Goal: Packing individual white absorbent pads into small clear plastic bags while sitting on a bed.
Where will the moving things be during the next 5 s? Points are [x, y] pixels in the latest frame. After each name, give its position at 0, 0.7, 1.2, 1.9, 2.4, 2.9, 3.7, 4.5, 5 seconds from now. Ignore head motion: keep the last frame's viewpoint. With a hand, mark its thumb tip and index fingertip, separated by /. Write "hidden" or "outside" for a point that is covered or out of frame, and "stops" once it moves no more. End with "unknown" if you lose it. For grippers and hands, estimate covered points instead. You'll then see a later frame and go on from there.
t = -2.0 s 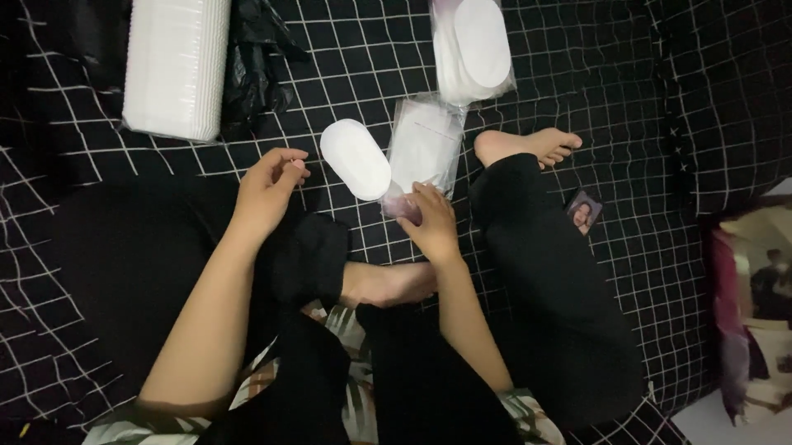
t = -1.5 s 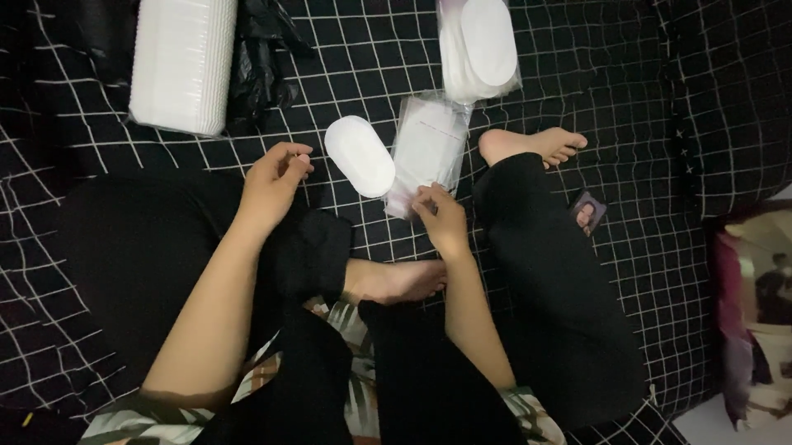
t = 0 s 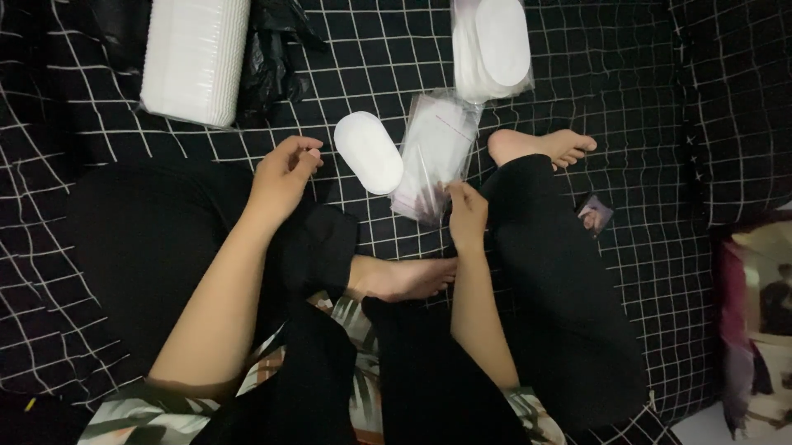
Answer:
clear plastic bag with pink strip: [436, 157] [439, 157] [401, 182] [513, 207] [578, 217] [494, 236] [411, 203] [367, 197] [363, 204]
clear plastic bag with pink strip: hidden [439, 159] [398, 182] [350, 171] [432, 160] [430, 151] stops
left hand: [312, 153]/[320, 145] [322, 158]/[328, 152] [378, 189]/[393, 202] [345, 181]/[355, 167] [427, 186]/[438, 151] [473, 227]/[467, 156] [349, 177]/[355, 170] [359, 210]/[360, 193] [346, 214]/[347, 213]
right hand: [453, 187]/[447, 190] [453, 185]/[468, 177] [369, 220]/[370, 223] [552, 213]/[540, 207] [599, 211]/[611, 204] [502, 225]/[513, 198] [478, 208]/[500, 175] [371, 207]/[371, 196] [375, 212]/[375, 205]

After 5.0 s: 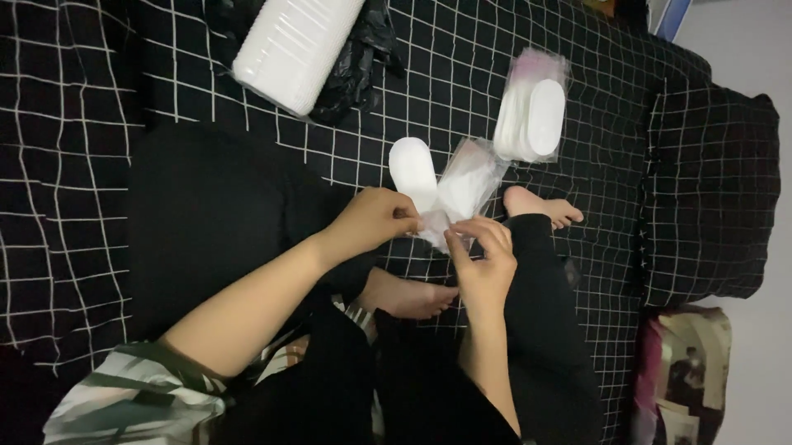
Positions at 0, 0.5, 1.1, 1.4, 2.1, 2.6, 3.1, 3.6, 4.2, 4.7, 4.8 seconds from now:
clear plastic bag with pink strip: [439, 222] [437, 226] [437, 218] [447, 216] [442, 209] [440, 191] [424, 156] stops
white oval absorbent pad: [412, 172] [412, 172] [412, 172] [412, 172] [412, 172] [412, 172] [412, 172] [413, 172] [414, 176] [390, 205] [390, 206]
left hand: [423, 227]/[420, 227] [422, 229]/[423, 230] [411, 196]/[409, 158] [415, 202]/[412, 162] [409, 182]/[407, 184] [399, 166]/[398, 169] [377, 135]/[382, 149] stops
right hand: [449, 232]/[454, 227] [431, 248]/[441, 231] [495, 232]/[476, 217] [493, 233]/[476, 220] [492, 235]/[470, 220] [511, 241]/[496, 222] [433, 214]/[437, 200] [406, 193]/[413, 178] [399, 213]/[402, 211] [383, 230]/[395, 206] [381, 231]/[394, 206]

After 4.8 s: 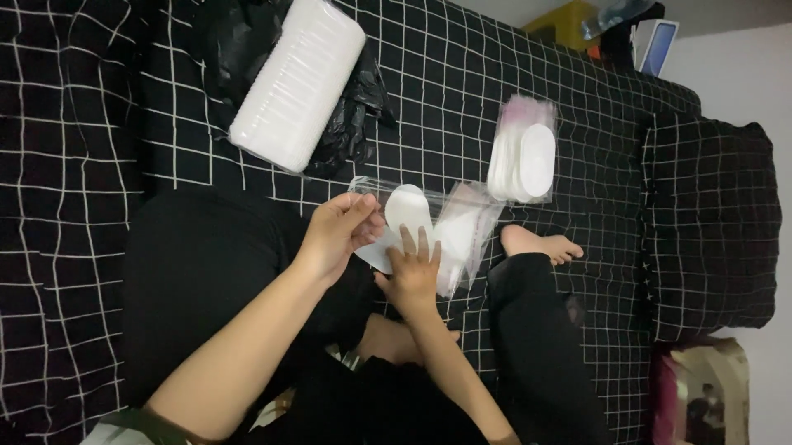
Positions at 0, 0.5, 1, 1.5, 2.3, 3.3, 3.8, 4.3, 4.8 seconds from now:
clear plastic bag with pink strip: [418, 213] [418, 215] [417, 216] [433, 253] [442, 284] [440, 287] [436, 284] stops
white oval absorbent pad: [386, 252] [388, 251] [447, 241] [480, 289] [433, 281] [418, 275] [412, 270] stops
left hand: [373, 195]/[377, 209] [372, 196]/[376, 210] [368, 195]/[374, 206] [388, 217]/[393, 229] [403, 243]/[405, 247] [419, 263]/[417, 240] [421, 262]/[419, 241] [413, 251]/[407, 231] [413, 252]/[407, 231]
right hand: [378, 277]/[390, 253] [385, 270]/[391, 254] [466, 272]/[470, 263] [505, 313]/[505, 310] [453, 313]/[458, 299] [455, 310]/[457, 308] [445, 304]/[447, 306] [455, 304]/[460, 304] [454, 294]/[462, 296]

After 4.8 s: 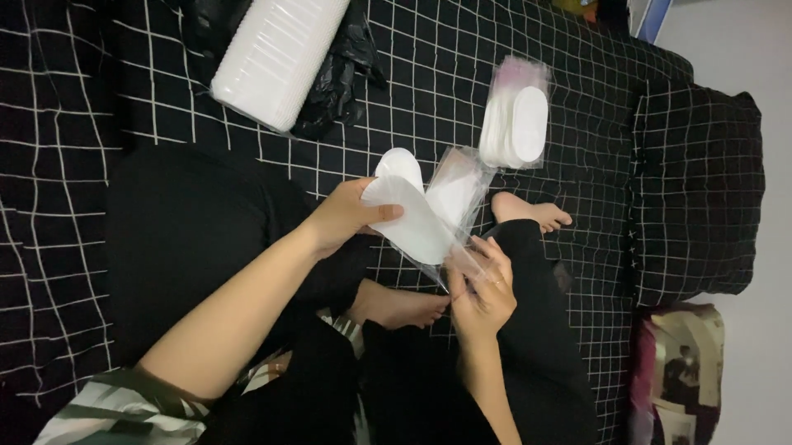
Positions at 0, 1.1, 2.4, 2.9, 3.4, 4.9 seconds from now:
clear plastic bag with pink strip: [428, 237] [431, 216] [440, 226] [438, 230] [415, 239] [444, 188]
white oval absorbent pad: [407, 220] [412, 207] [424, 219] [425, 224] [409, 245] [437, 197]
left hand: [405, 210]/[398, 192] [403, 204]/[395, 183] [393, 192]/[394, 195] [394, 195]/[396, 196] [400, 226]/[403, 229] [399, 223]/[401, 214]
right hand: [445, 251]/[453, 252] [469, 242]/[492, 212] [467, 237]/[475, 230] [487, 235]/[481, 237] [415, 257]/[433, 226] [424, 233]/[424, 229]

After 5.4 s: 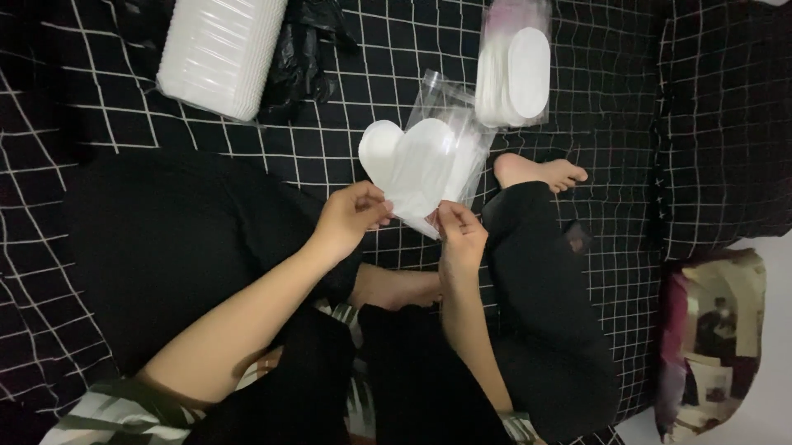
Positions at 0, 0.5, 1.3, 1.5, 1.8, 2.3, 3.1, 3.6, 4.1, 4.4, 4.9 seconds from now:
clear plastic bag with pink strip: [429, 153] [518, 130] [505, 78] stops
white oval absorbent pad: [422, 168] [509, 144] [512, 88] stops
left hand: [388, 210]/[388, 202] [397, 218]/[401, 206] [407, 205]/[411, 203] [405, 207]/[411, 201] [403, 210]/[409, 203] [401, 213]/[407, 208] [390, 221]/[397, 217] [385, 225]/[391, 217] [390, 231]/[399, 220] [433, 231]/[446, 213] [434, 213]/[446, 195]
right hand: [445, 205]/[441, 204] [521, 174]/[517, 168] [553, 71]/[579, 54] [507, 62]/[536, 27] [496, 59]/[504, 35] [480, 62]/[491, 37] [612, 2]/outside [644, 2]/outside [411, 326]/[407, 273] [422, 293]/[412, 259] [441, 300]/[428, 263]

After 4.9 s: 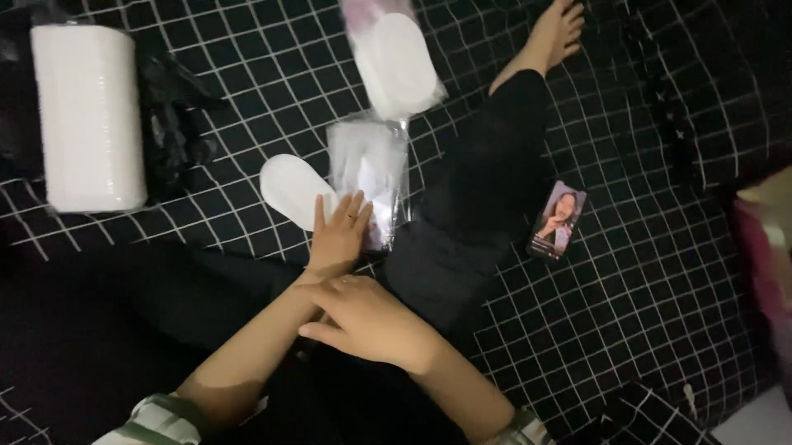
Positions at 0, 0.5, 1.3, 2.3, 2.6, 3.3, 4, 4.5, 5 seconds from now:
clear plastic bag with pink strip: [369, 183] [375, 175] [337, 241] [305, 246] [275, 258] [271, 258] [267, 251] [281, 248] [308, 260]
left hand: [364, 225]/[371, 202] [358, 198]/[375, 177] [284, 232]/[300, 198] [265, 250]/[251, 215] [223, 244]/[214, 238] [228, 248]/[224, 244] [223, 242]/[219, 238] [220, 239]/[219, 232] [259, 254]/[262, 248]
right hand: [302, 332]/[294, 292] [341, 272]/[351, 232] [317, 256]/[308, 244] [355, 211]/[361, 202] [333, 224]/[342, 208] [314, 231]/[327, 201] [305, 230]/[308, 225] [325, 221]/[325, 213] [324, 240]/[332, 232]

